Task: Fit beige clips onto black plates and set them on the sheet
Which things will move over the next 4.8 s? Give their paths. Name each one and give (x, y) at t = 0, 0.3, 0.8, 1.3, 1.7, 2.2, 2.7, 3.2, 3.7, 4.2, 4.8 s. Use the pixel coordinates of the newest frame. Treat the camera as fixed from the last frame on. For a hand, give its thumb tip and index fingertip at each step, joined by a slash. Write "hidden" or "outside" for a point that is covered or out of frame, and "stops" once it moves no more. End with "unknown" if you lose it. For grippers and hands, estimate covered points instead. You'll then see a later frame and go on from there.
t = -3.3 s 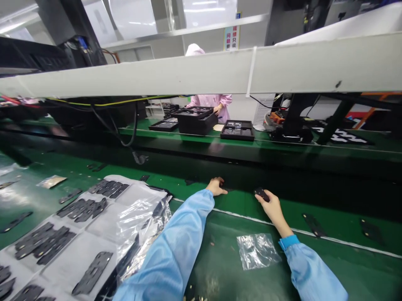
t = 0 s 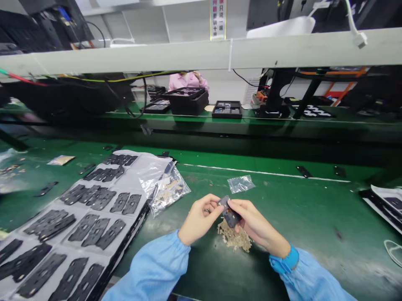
black plastic plate: (229, 212) (227, 209) (182, 207) (185, 211) (182, 210) (223, 220) (226, 212) (222, 209) (223, 212) stops
left hand: (227, 209)/(224, 205) (225, 202)/(219, 208) (190, 198)/(196, 194) (193, 212)/(190, 213) (189, 208)/(190, 211) (230, 217)/(234, 216) (235, 210)/(236, 212) (233, 206)/(232, 211) (235, 209)/(233, 213) (232, 210)/(232, 215) (231, 212)/(231, 217)
right hand: (228, 202)/(222, 210) (230, 221)/(226, 205) (214, 214)/(210, 216) (231, 202)/(229, 206) (233, 202)/(230, 206) (234, 212)/(231, 213) (237, 206)/(237, 204) (235, 209)/(232, 208) (236, 205)/(235, 208) (235, 210)/(233, 212) (235, 211)/(232, 214)

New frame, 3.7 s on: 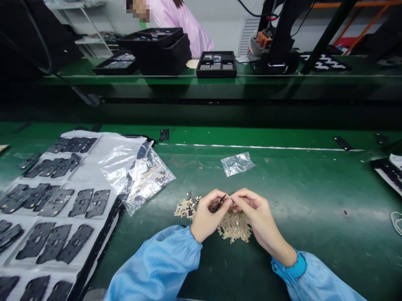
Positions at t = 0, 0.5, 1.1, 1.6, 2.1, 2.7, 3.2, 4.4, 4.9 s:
small beige clip: hidden hidden (227, 199) (223, 194) (231, 199) (229, 198) (245, 190) hidden hidden
left hand: (232, 200)/(230, 204) (229, 201)/(228, 207) (227, 203)/(227, 209) (223, 197)/(223, 199) (231, 203)/(230, 205) (228, 204)/(229, 206) (224, 203)/(231, 200) unknown
right hand: (234, 197)/(232, 200) (233, 202)/(230, 204) (233, 203)/(228, 206) (243, 207)/(230, 208) (233, 201)/(232, 204) (231, 201)/(229, 205) (246, 188)/(246, 192) unknown

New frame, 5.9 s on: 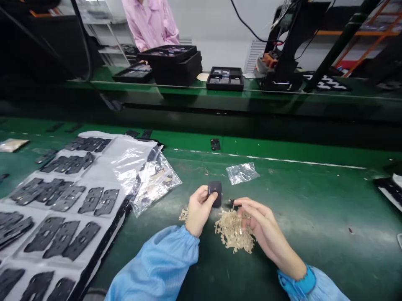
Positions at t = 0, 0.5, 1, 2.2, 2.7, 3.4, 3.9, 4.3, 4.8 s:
black plastic plate: (215, 194) (219, 192) (220, 194) (226, 200) (227, 201) (223, 200) (226, 203) (229, 201) (231, 205)
left hand: (218, 193)/(217, 191) (222, 195)/(221, 186) (223, 197)/(222, 187) (230, 201)/(228, 193) (230, 201)/(228, 193) (226, 200)/(223, 195) (227, 202)/(225, 197) (228, 201)/(228, 198) (230, 208)/(229, 196)
right hand: (243, 205)/(236, 204) (242, 203)/(231, 206) (241, 203)/(230, 204) (236, 208)/(235, 212) (236, 209)/(236, 215) (239, 209)/(237, 209) (233, 211)/(234, 208) (236, 214)/(238, 210) (245, 211)/(240, 207)

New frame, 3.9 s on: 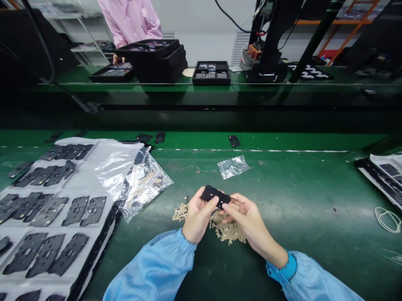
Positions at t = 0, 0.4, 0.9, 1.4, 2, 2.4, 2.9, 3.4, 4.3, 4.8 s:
black plastic plate: (216, 197) (221, 195) (225, 198) (226, 203) (232, 198) (231, 206) (226, 209) (214, 203) (236, 134) (236, 134)
black plastic plate: (144, 138) (144, 138) (144, 138) (144, 138) (144, 138) (144, 138) (144, 138) (144, 138) (176, 138) (179, 137)
left hand: (218, 197)/(216, 192) (219, 196)/(219, 193) (221, 202)/(220, 190) (221, 207)/(227, 206) (224, 211)/(231, 208) (223, 210)/(231, 201) (224, 205)/(224, 209) (214, 191)/(216, 194) (178, 134)/(177, 130) (180, 135)/(179, 132)
right hand: (224, 205)/(226, 201) (226, 207)/(229, 203) (235, 203)/(230, 200) (239, 207)/(227, 204) (241, 213)/(227, 202) (239, 209)/(226, 205) (236, 209)/(227, 209) (242, 211)/(228, 202) (241, 200)/(231, 191) (242, 200)/(231, 192)

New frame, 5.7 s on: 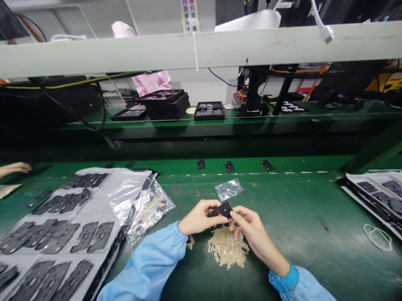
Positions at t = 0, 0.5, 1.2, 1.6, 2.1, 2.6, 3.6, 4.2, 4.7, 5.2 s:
black plastic plate: (221, 212) (206, 219) (175, 223) (181, 219) (178, 222) (212, 219) (209, 224) (203, 218) (205, 222) (206, 224)
small beige clip: hidden hidden hidden hidden hidden (226, 218) (222, 221) (217, 217) (223, 220) (221, 223)
left hand: (228, 217)/(225, 215) (206, 209)/(216, 207) (185, 222)/(185, 222) (188, 219)/(187, 223) (196, 219)/(195, 221) (227, 220)/(226, 226) (220, 228)/(222, 232) (217, 220)/(217, 222) (222, 222)/(222, 226) (219, 229)/(221, 231)
right hand: (232, 212)/(228, 215) (226, 236)/(215, 226) (229, 225)/(220, 219) (229, 225)/(221, 219) (223, 226)/(217, 225) (229, 218)/(227, 215) (225, 225)/(223, 230) (231, 226)/(223, 231) (224, 222)/(225, 225) (222, 226)/(222, 230)

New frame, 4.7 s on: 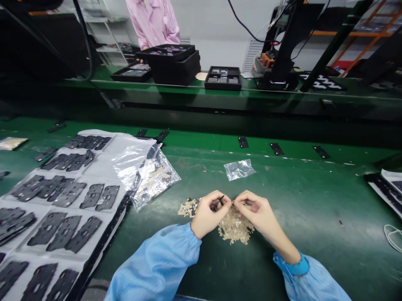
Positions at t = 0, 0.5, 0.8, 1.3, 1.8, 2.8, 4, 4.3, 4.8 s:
black plastic plate: (217, 203) (217, 205) (217, 205) (220, 207) (220, 212) (209, 200) (218, 190) stops
small beige clip: (233, 201) (230, 203) (245, 192) (239, 197) (234, 202) hidden hidden hidden hidden
left hand: (232, 203)/(231, 207) (227, 208)/(229, 211) (225, 204)/(229, 207) (228, 204)/(230, 207) (232, 207)/(237, 203) (217, 195)/(215, 192) (222, 191)/(220, 185) stops
right hand: (234, 204)/(235, 206) (233, 208)/(231, 211) (246, 195)/(247, 196) (240, 197)/(241, 200) (235, 202)/(234, 205) (238, 200)/(237, 203) (238, 199)/(232, 215) (237, 199)/(227, 205) (238, 198)/(229, 201)

